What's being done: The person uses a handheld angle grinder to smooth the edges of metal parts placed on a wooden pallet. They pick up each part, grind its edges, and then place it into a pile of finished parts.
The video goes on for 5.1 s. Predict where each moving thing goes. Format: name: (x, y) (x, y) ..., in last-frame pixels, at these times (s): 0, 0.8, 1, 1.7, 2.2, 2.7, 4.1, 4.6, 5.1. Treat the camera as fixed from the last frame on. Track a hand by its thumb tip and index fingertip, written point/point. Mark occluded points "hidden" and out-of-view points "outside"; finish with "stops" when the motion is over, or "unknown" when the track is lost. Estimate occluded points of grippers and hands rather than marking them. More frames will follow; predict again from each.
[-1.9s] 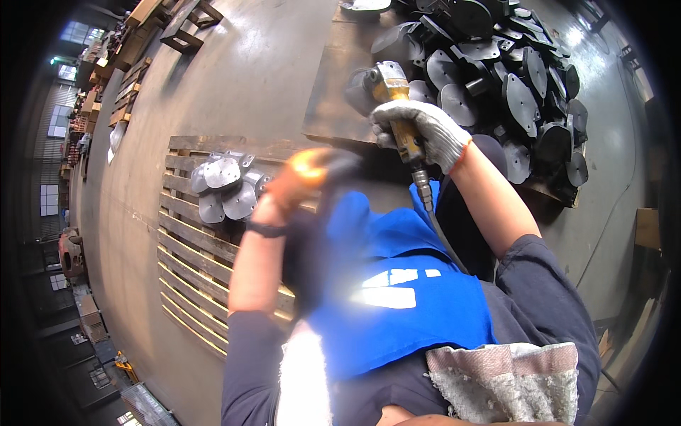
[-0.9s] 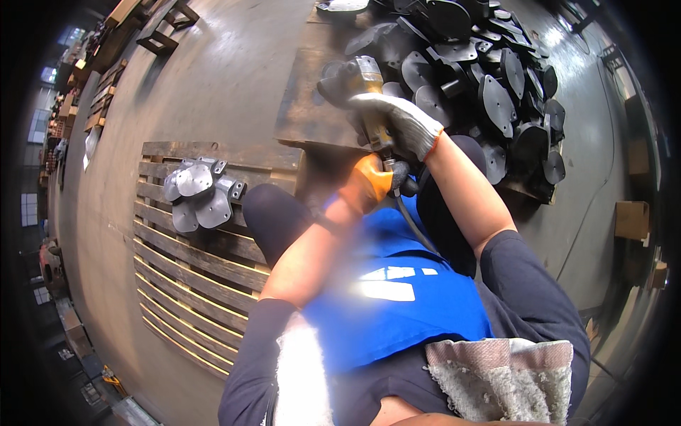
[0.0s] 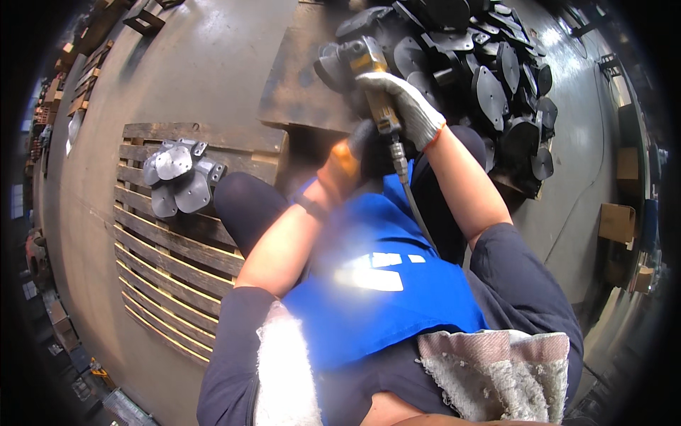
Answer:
yellow angle grinder: (375, 87) (369, 88) (371, 86) (361, 84) (376, 97) (416, 94) (485, 74) (469, 66) (418, 77)
metal bracket with oval plate: (364, 23) (364, 23) (364, 23) (364, 23) (364, 23) (364, 23) (357, 14) (281, 81) (264, 123)
left hand: (394, 165)/(398, 125) (388, 133)/(402, 158) (394, 149)/(402, 152) (396, 159)/(400, 161) (411, 163)/(410, 172) (379, 185)/(383, 179) (325, 8)/(331, 11) (264, 74)/(262, 80) (248, 127)/(247, 135)
right hand: (368, 78)/(357, 88) (356, 88)/(345, 91) (352, 108)/(348, 93) (339, 103)/(355, 110) (359, 98)/(357, 111) (406, 98)/(393, 101) (475, 82)/(465, 81) (465, 71)/(450, 69) (409, 83)/(399, 84)

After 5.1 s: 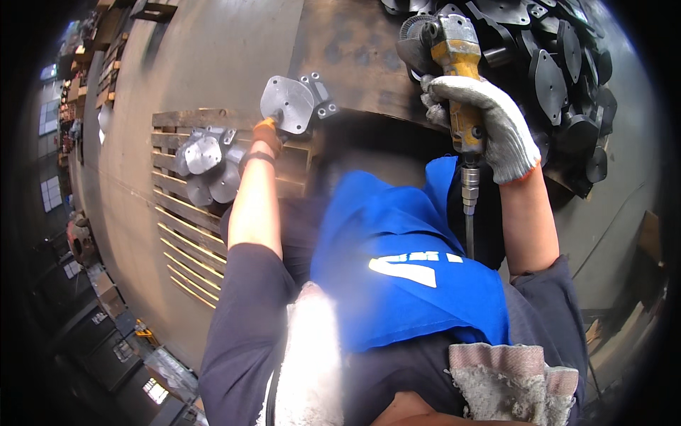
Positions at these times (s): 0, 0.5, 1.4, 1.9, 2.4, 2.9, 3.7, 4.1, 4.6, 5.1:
yellow angle grinder: (461, 77) (419, 76) (404, 114) (371, 123) (352, 123) (336, 131) (350, 124) (344, 137) (343, 145) (348, 140)
metal bracket with oval plate: (295, 103) (296, 111) (300, 110) (305, 121) (310, 124) (307, 125) (307, 127) (312, 125) stops
left hand: (279, 107)/(279, 114) (278, 119)/(280, 126) (268, 110)/(270, 123) (266, 115)/(267, 131) (272, 117)/(270, 131) (269, 122)/(270, 135) (268, 120)/(268, 134) (274, 123)/(271, 133) (278, 131)/(275, 136) (279, 121)/(274, 134)
right hand: (447, 86)/(436, 83) (401, 87)/(398, 86) (392, 136)/(400, 129) (369, 144)/(372, 138) (350, 146)/(357, 140) (330, 149)/(341, 146) (342, 140)/(351, 137) (339, 157)/(349, 150) (339, 168)/(349, 152) (344, 160)/(354, 150)

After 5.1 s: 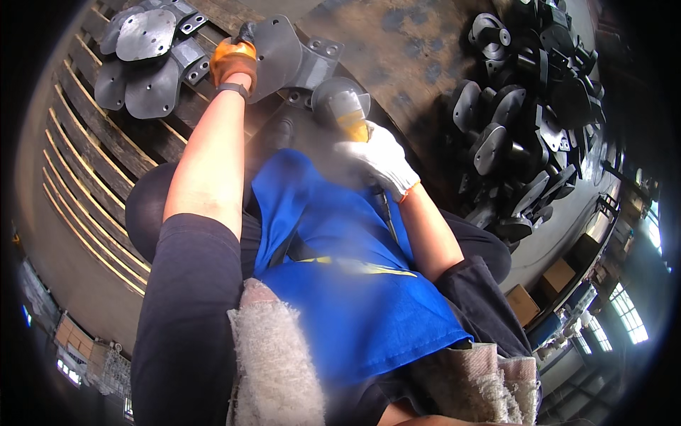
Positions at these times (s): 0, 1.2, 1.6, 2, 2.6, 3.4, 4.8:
yellow angle grinder: (352, 125) (339, 105) (352, 120) (357, 112) (353, 127) (348, 127) (349, 114)
right hand: (338, 148)/(347, 136) (319, 125)/(322, 127) (337, 139)/(343, 135) (339, 130)/(349, 127) (336, 147)/(342, 143) (334, 150)/(342, 145) (334, 136)/(342, 131)

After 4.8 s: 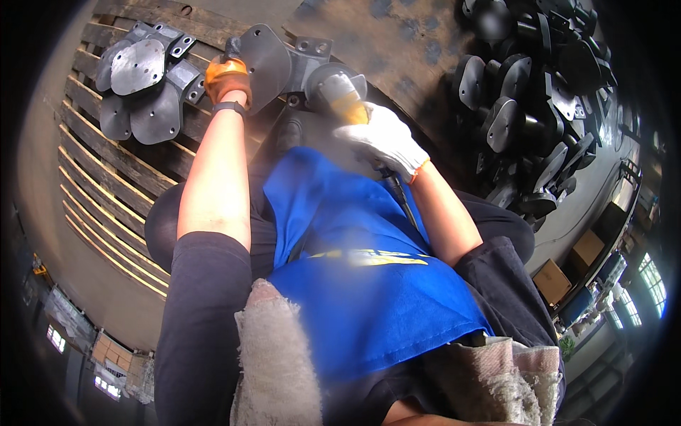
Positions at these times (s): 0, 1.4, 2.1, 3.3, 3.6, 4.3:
yellow angle grinder: (350, 109) (354, 93) (359, 101) (355, 123) (336, 124) (353, 110)
right hand: (338, 134)/(347, 127) (341, 117)/(350, 113) (348, 122)/(352, 118) (344, 150)/(352, 143) (327, 151)/(338, 141) (340, 133)/(350, 126)

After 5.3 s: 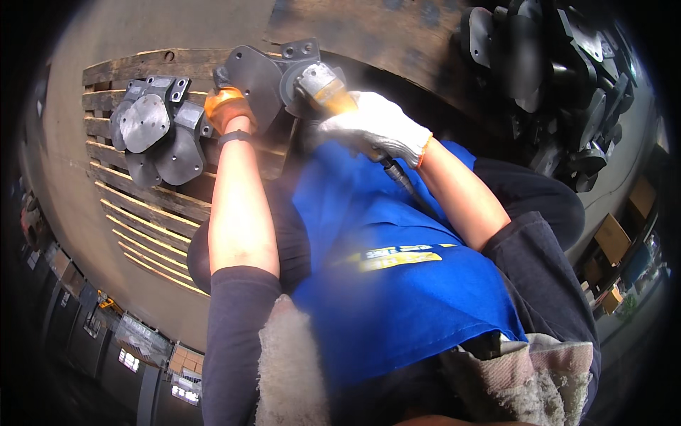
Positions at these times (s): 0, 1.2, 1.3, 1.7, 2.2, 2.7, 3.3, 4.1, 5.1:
yellow angle grinder: (337, 101) (353, 101) (359, 103) (347, 97) (361, 100) (355, 92) (359, 94) (355, 99) (357, 113)
metal bracket with oval plate: (267, 84) (272, 82) (273, 84) (274, 82) (280, 73) (286, 71) stops
left hand: (218, 73)/(224, 89) (222, 70)/(225, 87) (225, 73)/(225, 90) (227, 72)/(228, 87) (230, 73)/(225, 87) (228, 77)/(231, 86) (234, 70)/(225, 85) (233, 81)/(228, 83) (244, 81)/(232, 85)
right hand: (324, 133)/(338, 131) (342, 134)/(354, 122) (348, 137)/(358, 125) (336, 127)/(352, 121) (355, 128)/(367, 126) (345, 121)/(359, 110) (351, 124)/(364, 112) (348, 128)/(361, 116) (350, 144)/(363, 125)

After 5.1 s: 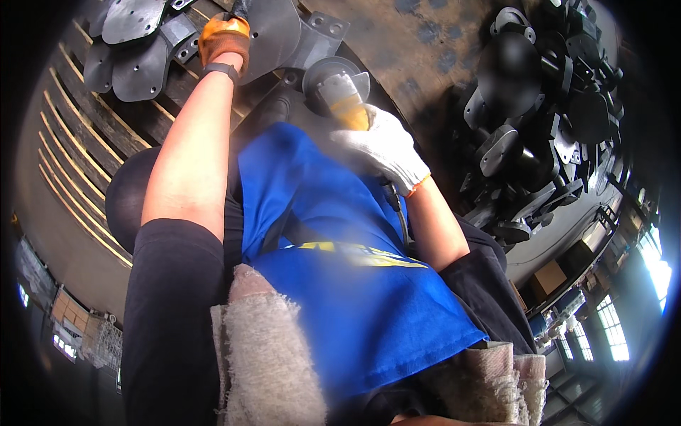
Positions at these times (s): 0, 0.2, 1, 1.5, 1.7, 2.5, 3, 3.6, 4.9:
yellow angle grinder: (348, 110) (342, 109) (366, 109) (354, 109) (361, 107) (360, 111) (350, 107) stops
right hand: (331, 136)/(343, 123) (329, 138)/(344, 122) (350, 133)/(359, 120) (338, 136)/(349, 126) (343, 131)/(355, 125) (344, 137)/(349, 129) (337, 135)/(350, 122) (333, 137)/(346, 121) (329, 131)/(335, 132)

